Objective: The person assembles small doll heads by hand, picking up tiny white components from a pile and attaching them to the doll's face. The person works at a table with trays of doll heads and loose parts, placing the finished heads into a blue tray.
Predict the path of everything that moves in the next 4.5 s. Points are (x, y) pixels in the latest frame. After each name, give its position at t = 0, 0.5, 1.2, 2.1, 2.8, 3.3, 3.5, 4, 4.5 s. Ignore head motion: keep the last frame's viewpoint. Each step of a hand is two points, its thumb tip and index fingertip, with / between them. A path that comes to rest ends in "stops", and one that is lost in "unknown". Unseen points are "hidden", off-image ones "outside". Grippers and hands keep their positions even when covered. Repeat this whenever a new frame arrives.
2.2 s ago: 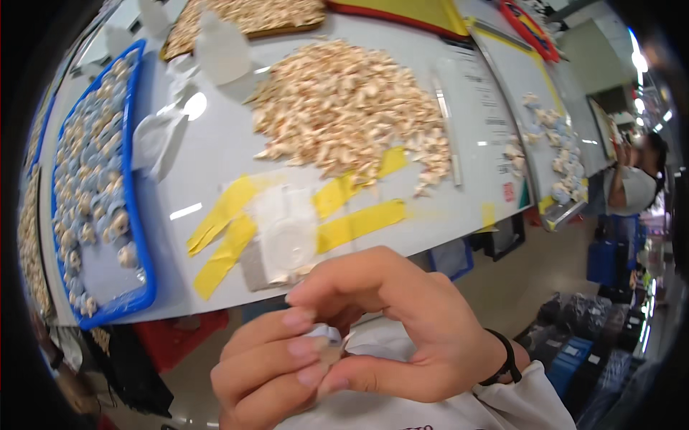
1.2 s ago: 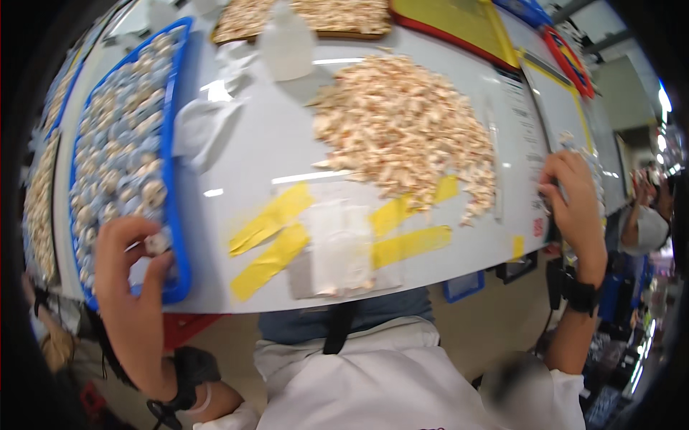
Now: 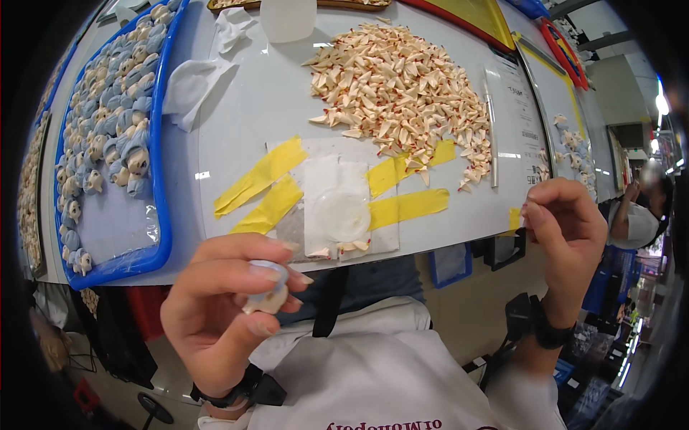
blue-haired doll head: (266, 287) (272, 288) (230, 296) hidden hidden hidden (196, 339) (267, 330) (262, 301)
small red-tipped doll ear: hidden hidden hidden hidden hidden hidden hidden (513, 274) (478, 204)
left hand: (284, 335)/(252, 266) (292, 330)/(259, 260) (249, 326)/(215, 275) (307, 309)/(305, 291) (230, 353)/(235, 345) (193, 337)/(198, 336) (205, 350)/(202, 339) (275, 384)/(255, 296) (283, 357)/(253, 268)
right hand: (528, 215)/(536, 196) (470, 251)/(469, 236) (358, 240)/(345, 220) (352, 249)/(346, 228) (404, 245)/(394, 235) (415, 251)/(404, 245) (427, 267)/(422, 265) (553, 274)/(542, 268) (484, 204)/(496, 185)

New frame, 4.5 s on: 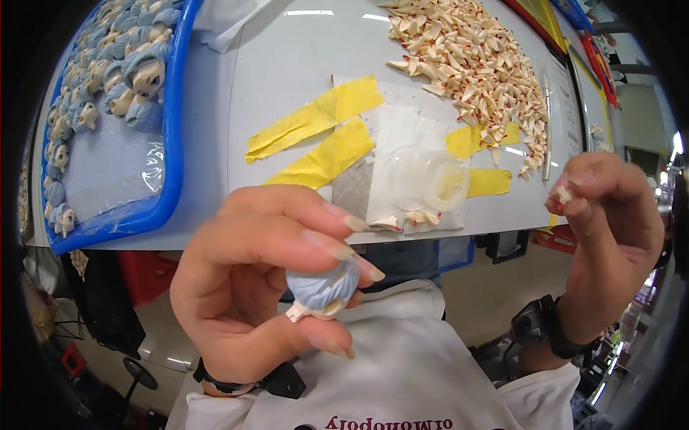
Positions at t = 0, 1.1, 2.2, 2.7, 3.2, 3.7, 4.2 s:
blue-haired doll head: (322, 286) (397, 313) (286, 261) (326, 293) (335, 310) (340, 310) (367, 299)
small red-tipped doll ear: (563, 195) (437, 349) (283, 284) (313, 307) (294, 311) (337, 299) (400, 279)
small red-tipped doll ear: hidden hidden (493, 160) (546, 143) (515, 158) (466, 178) (478, 272)
left hand: (353, 366)/(308, 237) (417, 377)/(389, 277) (342, 313)/(243, 188) (367, 346)/(310, 247) (361, 367)/(335, 339) (366, 351)/(331, 273) (413, 385)/(353, 251)
right hand: (570, 196)/(581, 180) (436, 327)/(478, 329) (511, 162)/(513, 150) (562, 159)/(557, 135) (537, 170)/(550, 147) (488, 185)/(500, 174) (482, 277)/(520, 258)

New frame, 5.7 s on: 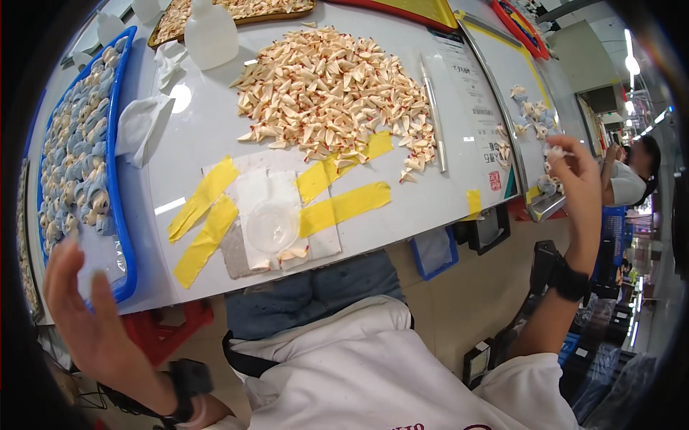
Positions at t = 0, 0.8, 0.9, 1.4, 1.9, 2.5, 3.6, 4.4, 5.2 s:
blue-haired doll head: hidden (88, 218) (89, 230) (145, 313) (228, 325) (232, 309) (275, 339) (188, 295) (196, 313)
small red-tipped doll ear: hidden hidden hidden (459, 167) (289, 223) (315, 235) (277, 336) (197, 298) (200, 323)
left hand: (100, 276)/(74, 241) (96, 229)/(83, 218) (90, 230)/(77, 220) (159, 355)/(128, 291) (259, 368)/(224, 304) (258, 348)/(228, 284) (301, 365)/(258, 310) (220, 318)/(166, 271) (229, 336)/(175, 282)
right hand: (553, 159)/(549, 142) (520, 166)/(523, 161) (531, 167)/(531, 158) (472, 177)/(471, 161) (311, 213)/(299, 196) (321, 244)/(327, 215) (290, 317)/(278, 331) (414, 144)/(395, 133) (476, 220)/(470, 201)

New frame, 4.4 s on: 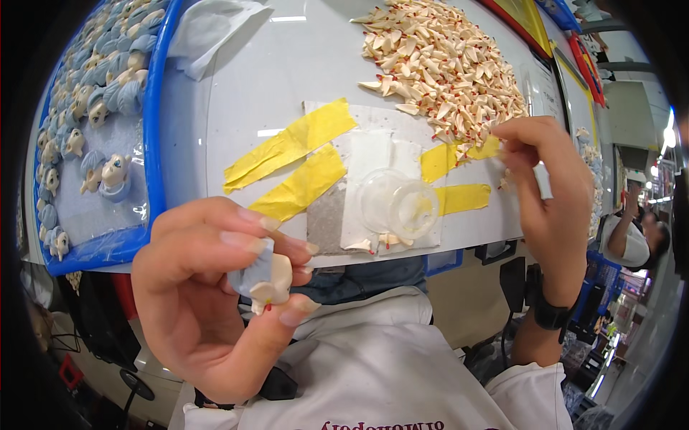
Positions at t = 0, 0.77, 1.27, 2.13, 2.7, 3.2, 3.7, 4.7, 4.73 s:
blue-haired doll head: (262, 276) (272, 304) (292, 309) (348, 311) (362, 347) (380, 338) (591, 198) hidden hidden
blue-haired doll head: (93, 171) (93, 171) (93, 171) (93, 171) (93, 171) (93, 171) (93, 171) (75, 184) (63, 199)
small red-tipped doll ear: (277, 282) (278, 318) (315, 316) hidden hidden hidden hidden hidden hidden
small red-tipped doll ear: hidden (534, 260) (536, 205) (433, 200) (390, 347) (406, 345) hidden hidden hidden
left hand: (299, 309)/(235, 238) (313, 336)/(246, 256) (332, 364)/(300, 347) (379, 366)/(344, 289) (392, 403)/(338, 302) (412, 369)/(370, 317) (104, 242)/(63, 185) (62, 218)/(60, 175) (54, 226)/(52, 178)
right hand: (522, 159)/(513, 143) (561, 248)/(554, 228) (539, 209)/(557, 198) (458, 207)/(468, 196) (397, 341)/(419, 341) (410, 404)/(442, 312) (590, 201)/(591, 184) (577, 183)/(578, 176) (581, 183)/(581, 174)

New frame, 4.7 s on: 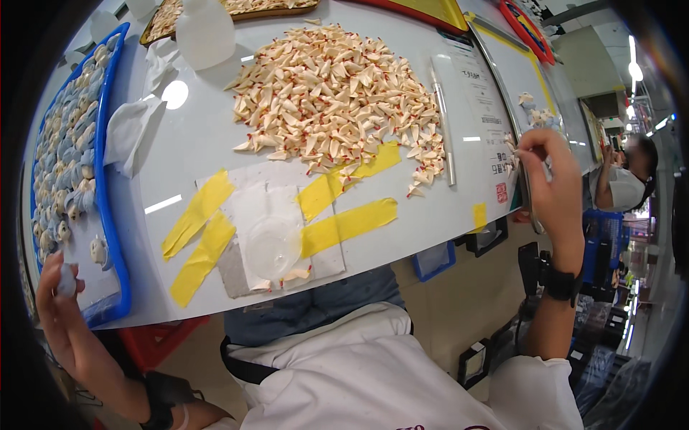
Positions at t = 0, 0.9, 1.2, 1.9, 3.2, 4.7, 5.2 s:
blue-haired doll head: (66, 282) (192, 338) (214, 336) (265, 367) (183, 326) (205, 347) (242, 356)
small red-tipped doll ear: (516, 154) (304, 234) (279, 254) (282, 378) (194, 337) (196, 350) (209, 355)
small red-tipped doll ear: hidden hidden hidden hidden (381, 154) (447, 147) (305, 240)
left hand: (63, 301)/(54, 266) (215, 379)/(190, 306) (248, 389)/(206, 310) (283, 390)/(244, 344) (228, 363)/(175, 295) (246, 401)/(201, 329) (267, 385)/(228, 338)
right hand: (528, 154)/(525, 144) (321, 229)/(307, 214) (295, 246)/(275, 236) (293, 362)/(287, 367) (400, 150)/(402, 137) (454, 153)/(465, 138) (333, 235)/(322, 233)

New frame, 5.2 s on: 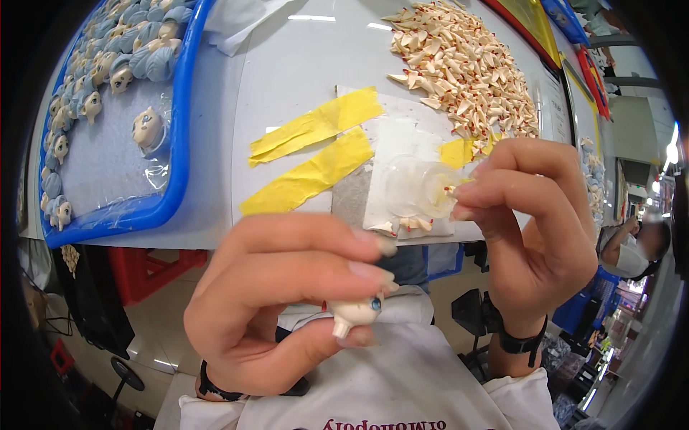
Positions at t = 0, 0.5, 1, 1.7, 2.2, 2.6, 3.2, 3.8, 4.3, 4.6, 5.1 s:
blue-haired doll head: (356, 309) (369, 295) (383, 308) (596, 190) hidden hidden hidden hidden hidden hidden hidden
blue-haired doll head: (148, 130) (148, 130) (148, 130) (148, 130) (136, 145) (91, 160) (136, 223) (185, 229) (211, 237) (203, 241) (220, 252)
small red-tipped doll ear: (335, 302) (342, 310) (349, 316) hidden hidden hidden hidden hidden hidden hidden hidden
small red-tipped doll ear: (450, 191) (474, 203) (409, 313) hidden hidden hidden hidden hidden hidden hidden hidden
small cluster of doll ears: hidden hidden hidden hidden (569, 182) (569, 182) (568, 186) (563, 183) (555, 174) stops
left hand: (366, 350)/(346, 282) (401, 348)/(344, 237) (394, 356)/(352, 277) (232, 240)/(165, 158) (128, 164)/(140, 115) (82, 180)/(76, 143) (140, 249)/(111, 215) (195, 267)/(167, 221) (218, 273)/(192, 237) (218, 277)/(182, 239) (238, 293)/(203, 255)
right hand: (473, 196)/(485, 188) (466, 216)/(494, 209) (404, 313)/(440, 315) (597, 197)/(596, 172) (592, 193)/(593, 179) (579, 180)/(582, 174) (569, 225)/(574, 204) (555, 187)/(570, 166) (575, 203)/(588, 177) (566, 211)/(578, 184) (543, 197)/(565, 167)

